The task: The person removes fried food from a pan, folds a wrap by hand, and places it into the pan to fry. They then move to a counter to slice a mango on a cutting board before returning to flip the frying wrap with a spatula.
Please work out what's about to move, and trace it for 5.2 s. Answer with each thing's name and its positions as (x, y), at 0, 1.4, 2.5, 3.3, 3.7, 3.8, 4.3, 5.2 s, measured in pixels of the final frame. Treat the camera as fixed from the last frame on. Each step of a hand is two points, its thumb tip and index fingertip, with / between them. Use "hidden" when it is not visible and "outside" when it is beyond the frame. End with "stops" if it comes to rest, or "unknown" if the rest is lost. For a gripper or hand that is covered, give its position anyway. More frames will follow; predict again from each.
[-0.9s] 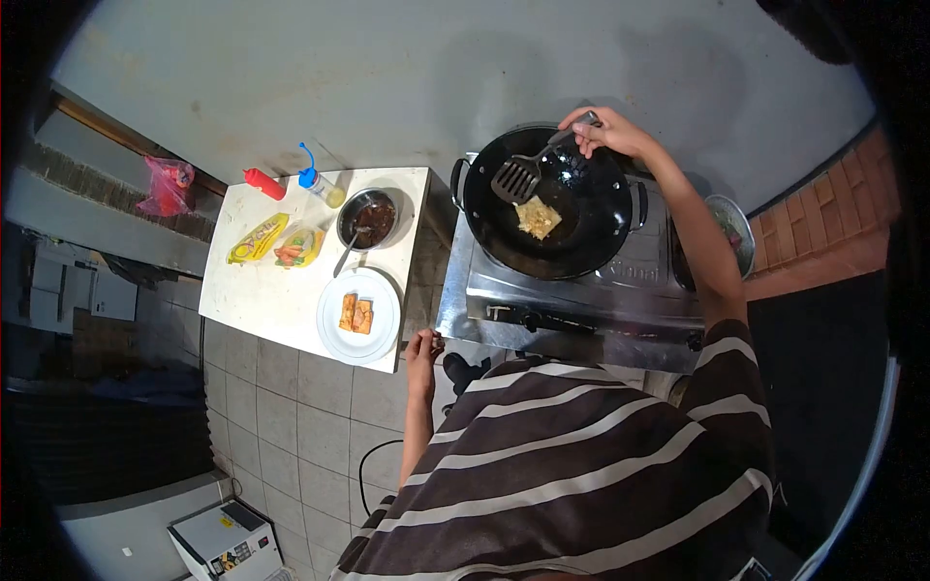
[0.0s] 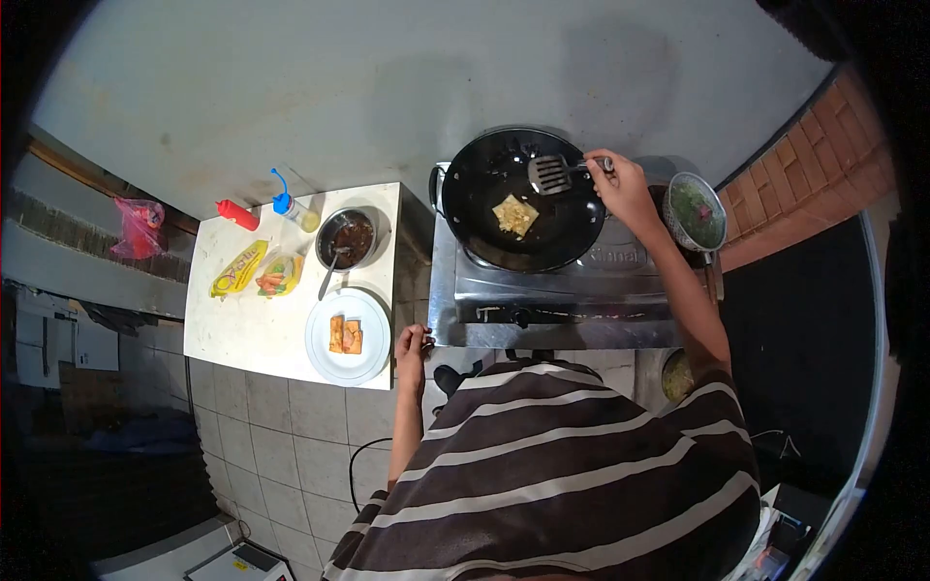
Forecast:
slotted spatula with black handle: (567, 171) (556, 182) (557, 179) (554, 177) (549, 176) (551, 175) (551, 167) (542, 181)
left hand: (418, 327)/(424, 330) (421, 359)/(428, 360) (419, 350)/(426, 353) (437, 343)/(443, 343) (509, 567)/(536, 572) (526, 563)/(552, 568) (626, 481)/(625, 476) (553, 547)/(551, 547)
right hand: (591, 163)/(589, 160) (589, 165)/(584, 164) (592, 161)/(585, 161) (588, 164)/(582, 162) (593, 156)/(584, 157) (595, 155)/(586, 157) (585, 158)/(578, 157) (572, 171)/(566, 167)

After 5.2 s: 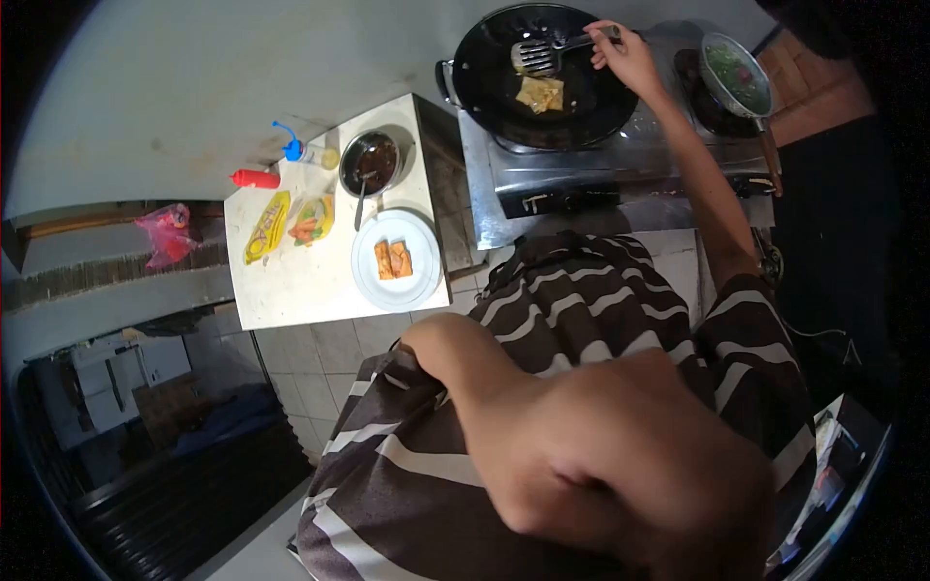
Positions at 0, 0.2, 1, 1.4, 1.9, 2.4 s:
slotted spatula with black handle: (559, 49) (554, 50) (576, 35) (605, 59) (584, 31) (605, 48)
left hand: (642, 516)/(639, 516) (641, 553)/(633, 553) (490, 232)/(491, 228) (475, 246)/(477, 242) (481, 243)/(486, 238) (498, 249)/(504, 243)
right hand: (590, 33)/(583, 31) (591, 31)/(584, 28) (606, 9)/(606, 15) (608, 10)/(625, 19) outside (603, 5)/(616, 12)

